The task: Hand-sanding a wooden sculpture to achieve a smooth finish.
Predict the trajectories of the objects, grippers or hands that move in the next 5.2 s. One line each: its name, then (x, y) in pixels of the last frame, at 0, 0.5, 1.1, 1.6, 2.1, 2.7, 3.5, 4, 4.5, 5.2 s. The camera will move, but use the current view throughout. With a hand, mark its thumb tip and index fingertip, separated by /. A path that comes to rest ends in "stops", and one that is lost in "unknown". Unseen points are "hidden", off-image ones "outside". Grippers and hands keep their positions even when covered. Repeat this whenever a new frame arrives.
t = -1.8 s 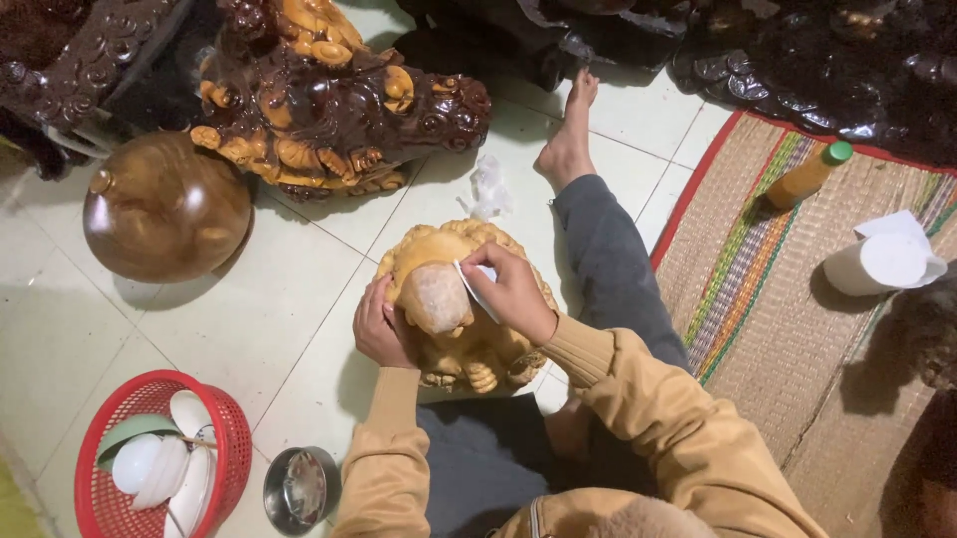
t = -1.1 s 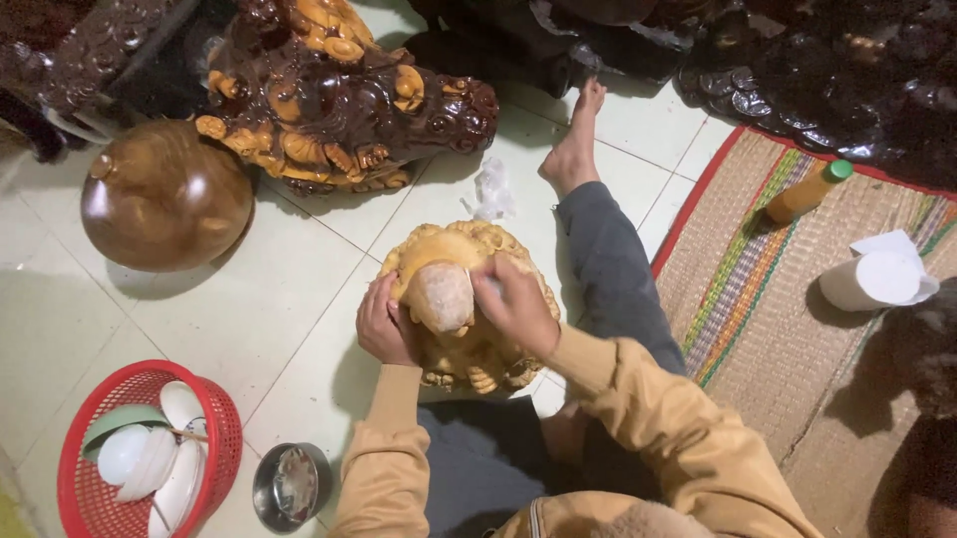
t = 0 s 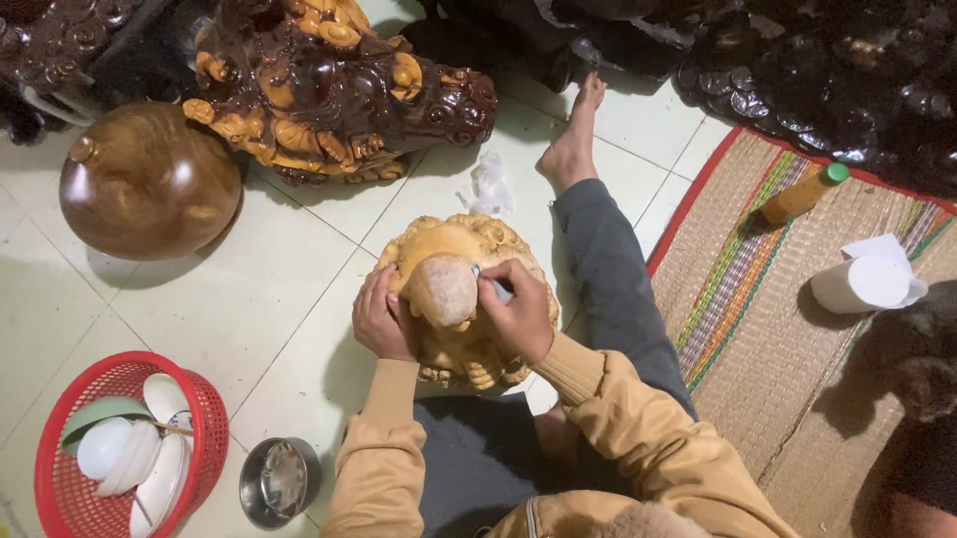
folded white and blue sandpaper: (492, 285) (505, 280) (509, 275) (503, 271) (500, 263) (524, 282) (521, 262) (506, 387) (457, 390) (433, 362)
left hand: (391, 295)/(395, 266) (395, 296)/(399, 266) (397, 295)/(400, 265) (395, 299)/(398, 268) (396, 298)/(398, 267) (395, 302)/(397, 269) (389, 300)/(390, 275) (498, 391)/(498, 366) (444, 388)/(435, 385) (422, 348)/(418, 332)
right hand: (479, 280)/(482, 272) (501, 281)/(497, 273) (499, 279)/(499, 268) (499, 271)/(495, 266) (493, 265)/(490, 260) (517, 281)/(516, 277) (518, 265)/(519, 258) (510, 354)/(506, 367) (538, 354)/(527, 357) (592, 115)/(589, 97)

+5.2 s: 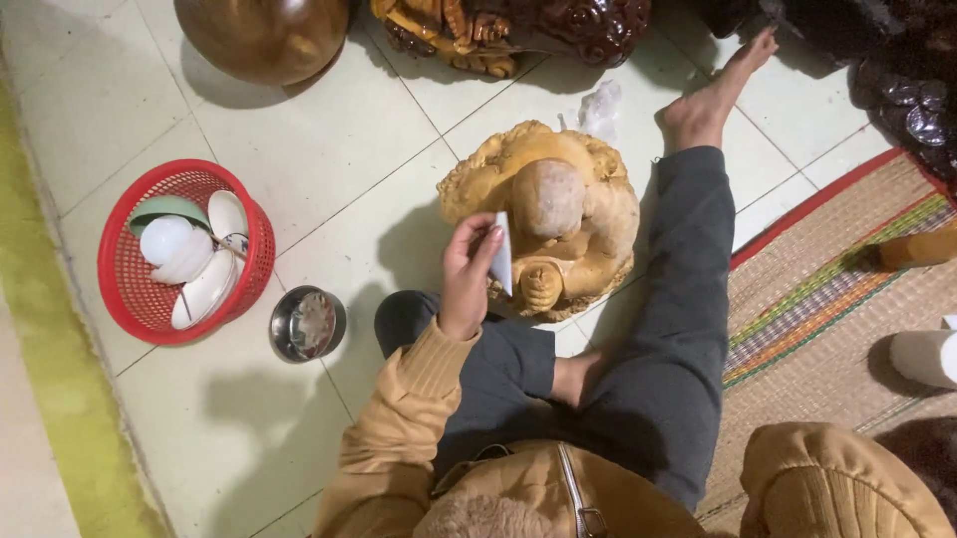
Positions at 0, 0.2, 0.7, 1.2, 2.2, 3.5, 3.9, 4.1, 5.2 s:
folded white and blue sandpaper: (501, 254) (515, 239) (518, 227) (524, 219) (530, 202) (523, 206) (520, 195) (521, 217) (533, 177)
left hand: (497, 236)/(496, 219) (519, 221)/(517, 207) (528, 208)/(521, 195) (535, 197)/(530, 187) (540, 180)/(533, 175) (536, 183)/(530, 180) (533, 160)/(528, 159) (530, 189)/(527, 186) (546, 147)/(538, 149)
right hand: (773, 55)/(766, 39) (765, 61)/(750, 54) (768, 56)/(758, 39) (770, 57)/(759, 39) (747, 55)/(765, 31) (599, 169)/(583, 146) (603, 171)/(585, 151) (605, 171)/(587, 151) (612, 173)/(593, 151)

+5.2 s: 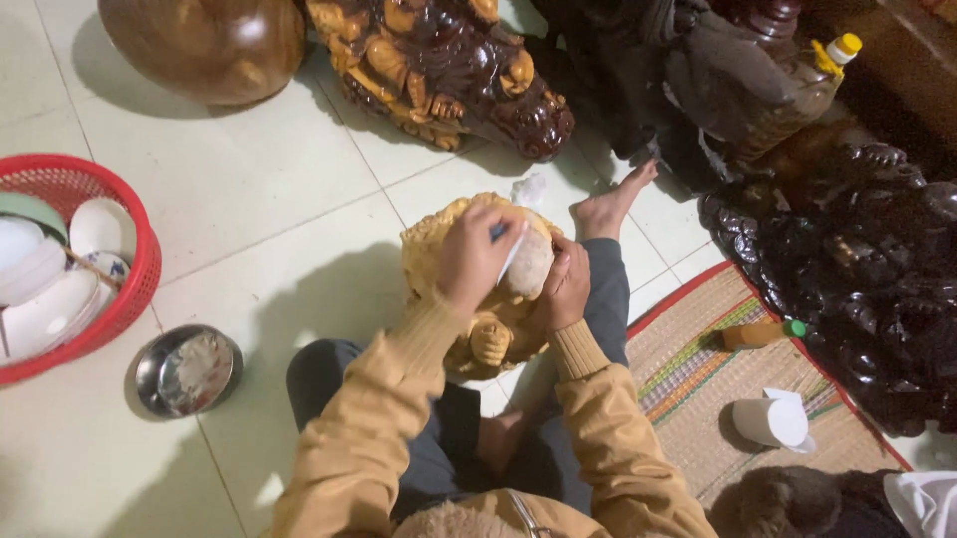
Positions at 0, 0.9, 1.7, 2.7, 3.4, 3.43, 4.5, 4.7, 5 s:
folded white and blue sandpaper: (510, 250) (493, 289) (497, 303) (489, 273) (486, 293) (486, 293) (487, 277) (494, 313) (493, 266)
left hand: (525, 226)/(518, 227) (498, 258)/(493, 264) (504, 272)/(499, 273) (490, 247)/(484, 253) (489, 265)/(485, 270) (489, 267)/(485, 271) (487, 256)/(478, 260) (495, 281)/(488, 284) (501, 237)/(491, 240)

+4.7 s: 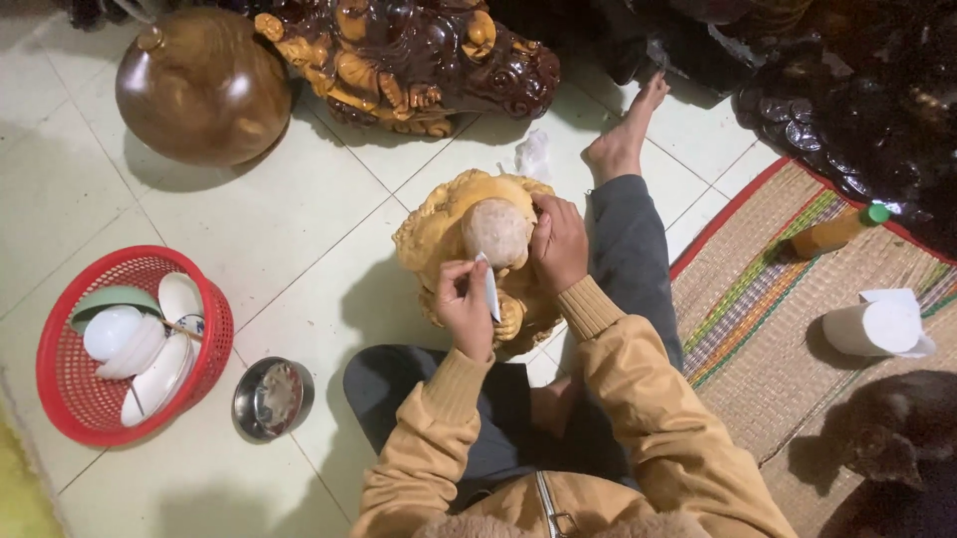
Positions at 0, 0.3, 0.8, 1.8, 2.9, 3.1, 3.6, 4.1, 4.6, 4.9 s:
folded white and blue sandpaper: (489, 288) (469, 244) (462, 241) (461, 242) (449, 232) (458, 208) (483, 306) (535, 284) (496, 271) (497, 273)
left hand: (480, 258)/(475, 262) (466, 213)/(461, 218) (466, 211)/(462, 215) (477, 209)/(468, 212) (468, 206)/(462, 203) (480, 187)/(474, 185) (488, 285)/(484, 281) (437, 251)/(448, 248) (436, 213)/(443, 195) (439, 213)/(446, 194)
right hand: (545, 216)/(531, 196) (547, 217)/(531, 195) (546, 219)/(530, 196) (546, 218)/(532, 196) (681, 85)/(670, 81) (648, 75)/(656, 72) (599, 97)/(660, 74) (528, 270)/(531, 260) (490, 268)/(507, 260) (493, 270)/(512, 266)

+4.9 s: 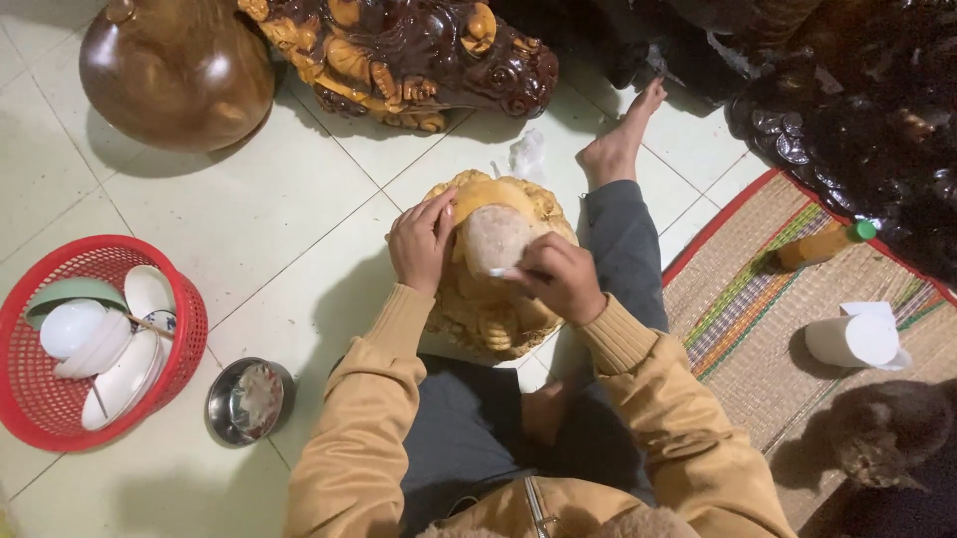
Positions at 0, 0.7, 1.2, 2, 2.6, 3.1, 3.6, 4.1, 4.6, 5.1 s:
folded white and blue sandpaper: (508, 273) (543, 263) (537, 274) (545, 269) (526, 275) (525, 270) (521, 277) (521, 294) (522, 280) (523, 272)
pale wooden Buddha sculpture: (487, 266) (491, 268) (493, 267) (481, 270) (473, 274) stops
left hand: (449, 210)/(456, 191) (446, 209)/(455, 192) (455, 206)/(463, 185) (437, 218)/(427, 207) (428, 227)/(416, 217) stops
right hand: (504, 270)/(523, 267) (533, 256)/(547, 255) (522, 277)/(536, 253) (555, 280)/(548, 261) (524, 253)/(530, 244) (523, 246)/(530, 246) (524, 243)/(526, 244) (523, 259)/(525, 256) (525, 248)/(524, 245) (521, 245)/(522, 246)

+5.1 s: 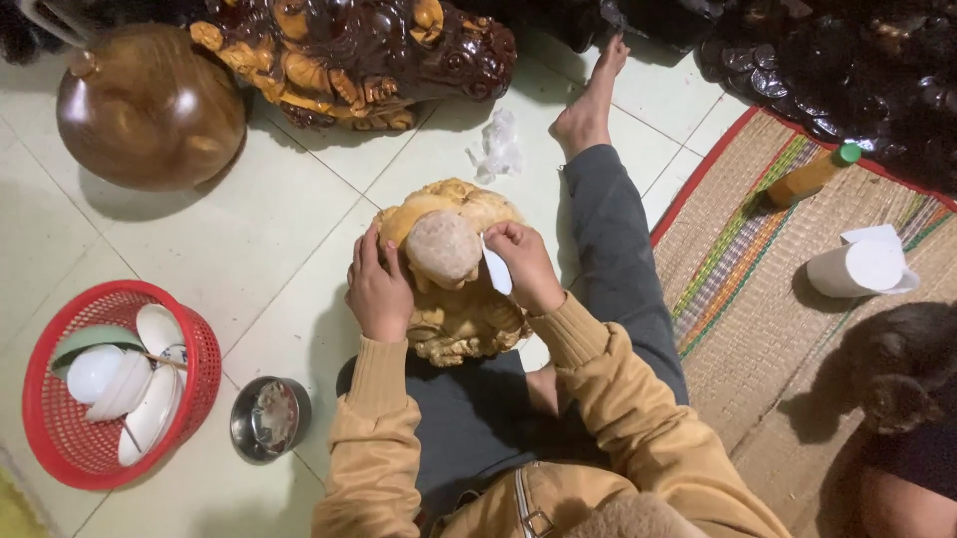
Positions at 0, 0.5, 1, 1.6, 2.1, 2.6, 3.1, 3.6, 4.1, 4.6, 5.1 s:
folded white and blue sandpaper: (495, 267) (496, 284) (494, 296) (490, 297) (485, 299) (481, 295) (479, 293) (474, 283) (480, 280) (490, 299) (495, 289)
right hand: (488, 241)/(489, 241) (482, 249)/(487, 247) (489, 260)/(490, 256) (482, 258)/(484, 252) (483, 258)/(484, 254) (484, 267)/(483, 267) (473, 272)/(476, 271) (465, 273)/(464, 277) (474, 268)/(474, 273) (487, 263)/(490, 265) (487, 247)/(488, 249)

